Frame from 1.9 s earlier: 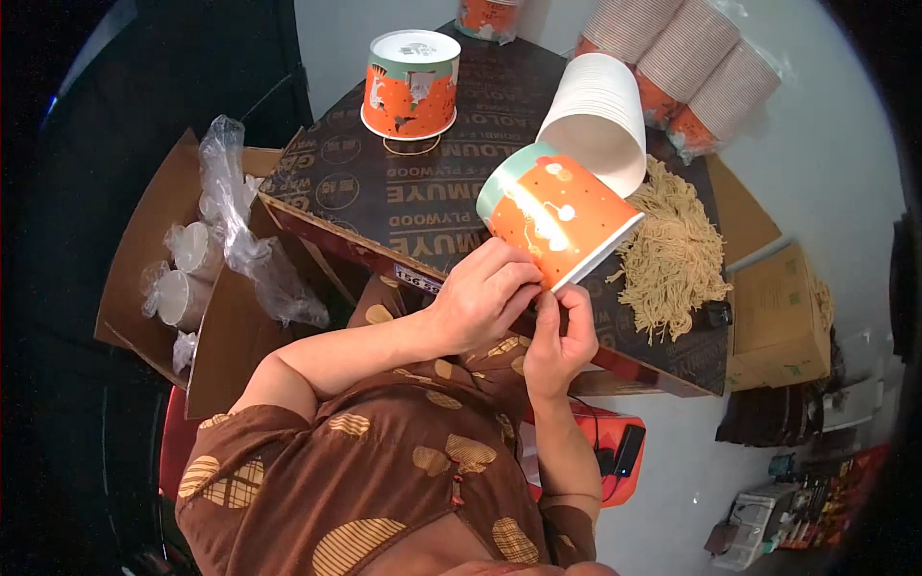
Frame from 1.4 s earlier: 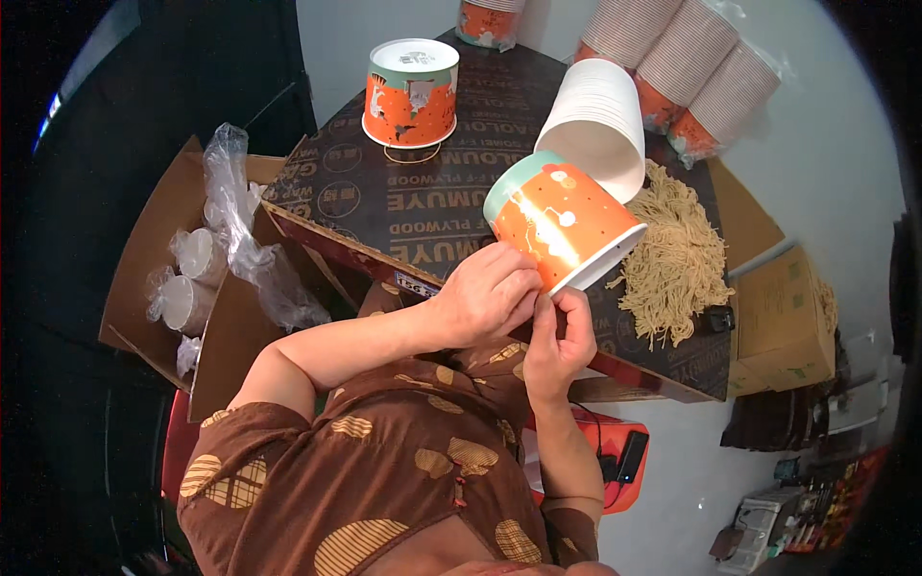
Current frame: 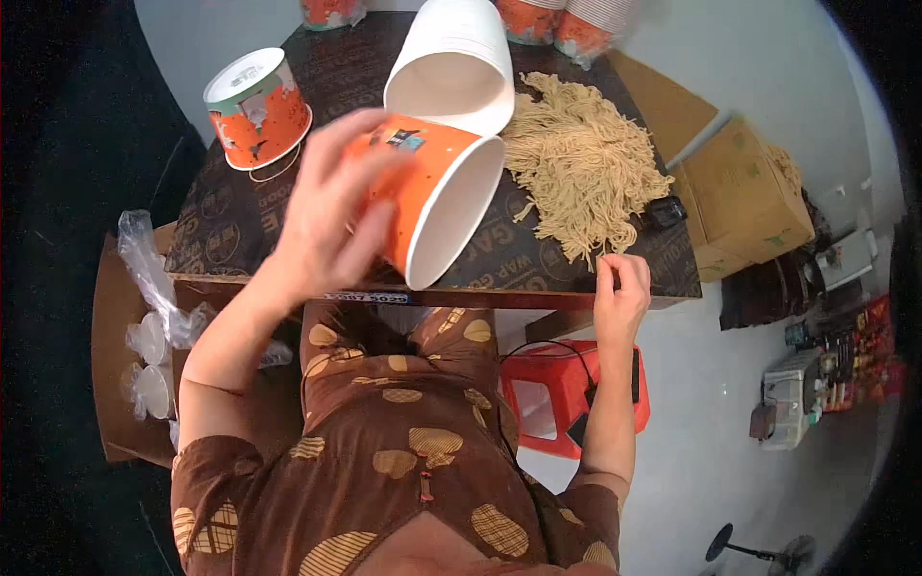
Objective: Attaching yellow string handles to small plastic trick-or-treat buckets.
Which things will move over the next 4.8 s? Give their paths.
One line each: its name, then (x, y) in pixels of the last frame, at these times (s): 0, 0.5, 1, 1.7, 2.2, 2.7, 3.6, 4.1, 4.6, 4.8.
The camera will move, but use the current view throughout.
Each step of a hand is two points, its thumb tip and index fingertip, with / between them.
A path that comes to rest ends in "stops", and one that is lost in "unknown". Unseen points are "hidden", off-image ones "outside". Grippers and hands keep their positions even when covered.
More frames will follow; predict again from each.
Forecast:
orange Halloween bucket with green band: (426, 196) (417, 198) (412, 191) (368, 154) (386, 156) (395, 166) (411, 182) (410, 206) stops
yellow string: hidden hidden hidden (518, 269) (523, 267) (530, 255) (536, 251) (522, 268) stops
left hand: (373, 197)/(399, 152) (425, 267)/(469, 201) (419, 276)/(474, 223) (364, 246)/(360, 236) (343, 251)/(333, 237) (343, 262)/(334, 249) (352, 277)/(341, 262) (339, 300)/(335, 286) (423, 306)/(425, 280) (422, 292)/(419, 277)
right hand: (603, 261)/(607, 261) (587, 250)/(589, 243) (571, 231)/(564, 225) (442, 336)/(436, 332) (467, 289)/(460, 294) (459, 271)/(460, 285) (463, 266)/(466, 279) (447, 276)/(443, 311) stops

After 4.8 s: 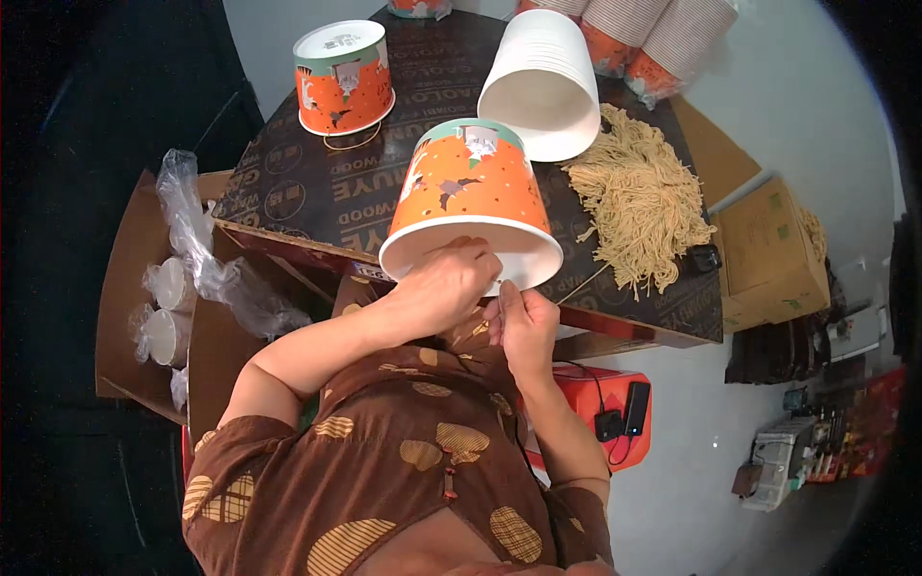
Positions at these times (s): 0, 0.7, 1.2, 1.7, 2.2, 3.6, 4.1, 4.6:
orange Halloween bucket with green band: (470, 206) (471, 207) (473, 205) (475, 202) (476, 202) (497, 180) stops
yellow string: (576, 289) (580, 302) (574, 293) (577, 286) (575, 287) (546, 303) (548, 301) hidden
left hand: (481, 290)/(482, 275) (486, 269)/(480, 263) (490, 256)/(485, 256) (499, 278)/(504, 276) (509, 275)/(506, 280) (511, 253)/(499, 258) (511, 256)/(503, 256) (527, 242)/(515, 247)
right hand: (505, 283)/(491, 309) (512, 312)/(519, 301) (498, 289)/(508, 273) (506, 284)/(510, 279) (524, 284)/(528, 267) (546, 242)/(540, 238) (539, 237)/(531, 244) (535, 232)/(536, 233)

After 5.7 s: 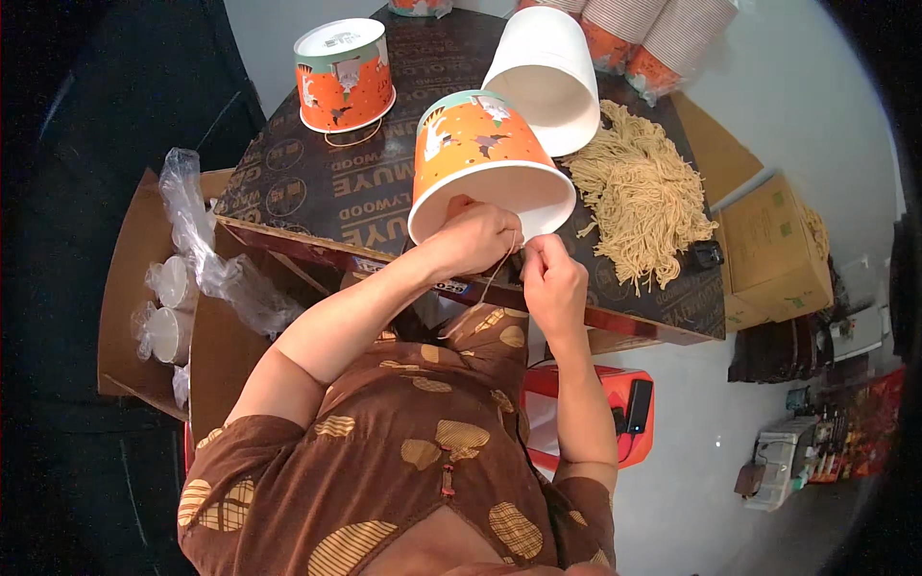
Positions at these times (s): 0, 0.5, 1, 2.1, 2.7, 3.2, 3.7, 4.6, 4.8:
orange Halloween bucket with green band: (487, 171) (486, 171) (483, 172) (492, 175) (488, 176) (485, 180) (507, 185) stops
yellow string: (493, 276) (492, 279) (486, 287) (494, 284) (493, 286) (510, 266) (493, 283) stops
left hand: (517, 238)/(507, 246) (506, 241)/(500, 247) (502, 248)/(498, 251) (500, 250)/(499, 237) (502, 248)/(502, 240) (498, 243)/(499, 240) (498, 239)/(496, 239) (512, 250)/(502, 256) (508, 250)/(503, 255)
right hand: (527, 250)/(530, 248) (519, 257)/(520, 251) (523, 247)/(526, 238) (519, 249)/(519, 231) (515, 253)/(519, 247) (525, 276)/(526, 274) (528, 285)/(529, 278) (524, 282)/(530, 272) (505, 284)/(522, 275)

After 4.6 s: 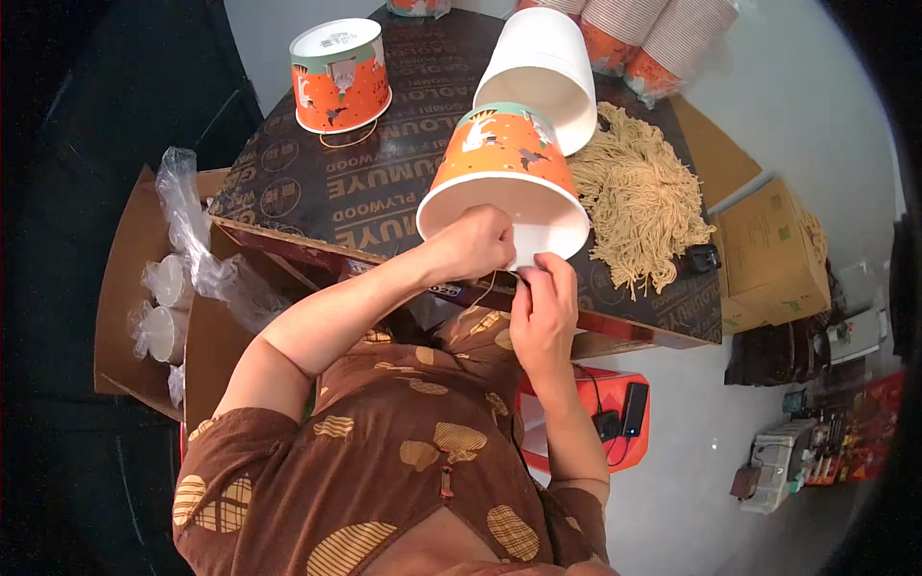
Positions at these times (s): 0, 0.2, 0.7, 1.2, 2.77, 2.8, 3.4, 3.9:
yellow string: (488, 289) (486, 291) (508, 290) (515, 282) (511, 296) (504, 301) (516, 265) (480, 299)
right hand: (520, 286)/(526, 276) (501, 287)/(519, 279) (534, 283)/(545, 285) (530, 278)/(535, 280) (526, 289)/(537, 282) (522, 285)/(535, 273) (509, 277)/(524, 259) (509, 274)/(528, 246)

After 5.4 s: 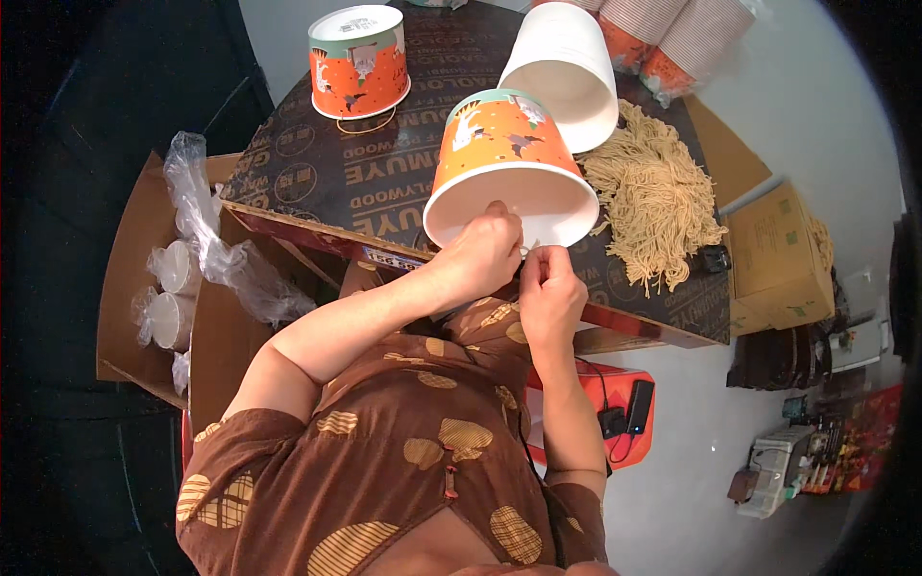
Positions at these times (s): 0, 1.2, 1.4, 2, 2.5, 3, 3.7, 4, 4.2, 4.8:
orange Halloween bucket with green band: (509, 171) (513, 177) (515, 179) (511, 178) (512, 181) (514, 175) (472, 164) (498, 178) (517, 180) (518, 231)
yellow string: (524, 252) (518, 256) (517, 257) (516, 260) hidden hidden (518, 239) (519, 228) (520, 235) (421, 246)
left hand: (510, 244)/(510, 241) (510, 248)/(509, 247) (507, 246)/(507, 245) (507, 244)/(502, 247) (511, 243)/(507, 244) (531, 282)/(548, 248) (407, 195)/(404, 219) (446, 207)/(452, 232) (466, 221)/(473, 243) (465, 296)/(479, 328)
right hand: (531, 253)/(536, 256) (523, 253)/(524, 257) (524, 256)/(523, 259) (520, 261)/(525, 262) (519, 286)/(522, 288) (503, 303)/(508, 296) (493, 319)/(493, 314) (492, 325)/(493, 321) (493, 317)/(495, 316) (554, 322)/(516, 302)

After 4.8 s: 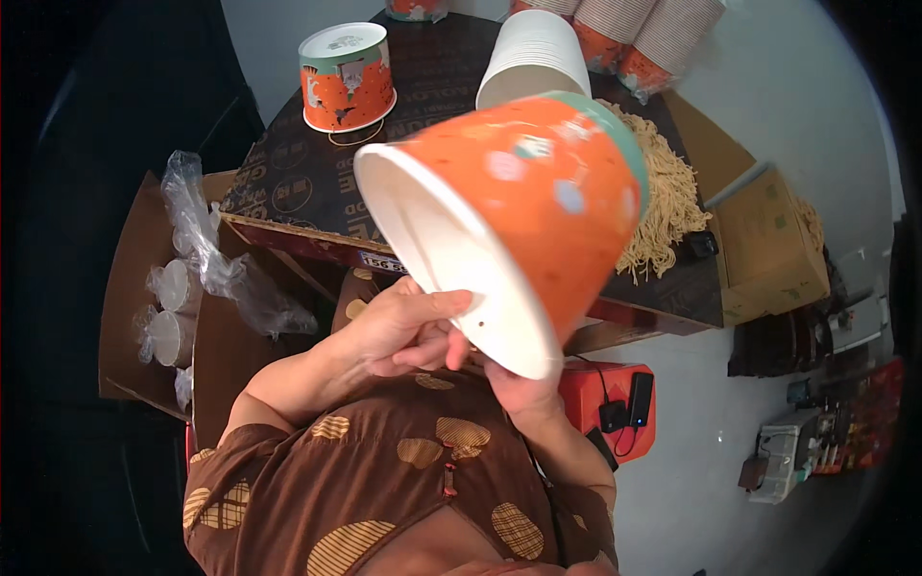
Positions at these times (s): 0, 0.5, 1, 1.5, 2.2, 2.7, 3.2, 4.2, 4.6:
orange Halloween bucket with green band: (504, 223) (435, 207) (428, 184) (434, 191) (443, 195) (448, 198) (453, 203) (459, 184) (469, 182)
yellow string: (415, 248) (409, 241) (403, 233) (407, 241) (414, 245) (434, 244) (441, 275) (478, 233) (477, 235)
left hand: (459, 287)/(474, 318) (412, 279)/(430, 303) (422, 254)/(445, 296) (431, 257)/(451, 294) (435, 262)/(454, 299) (451, 261)/(471, 294) (463, 311)/(469, 308) (484, 243)/(480, 244) (490, 221)/(482, 226)
right hand: (547, 313)/(509, 297) (584, 305)/(563, 288) (511, 302)/(499, 269) (489, 287)/(492, 287) (480, 285)/(485, 285) (491, 279)/(480, 294) (488, 279)/(486, 302) (510, 242)/(515, 262) (519, 235)/(517, 260)

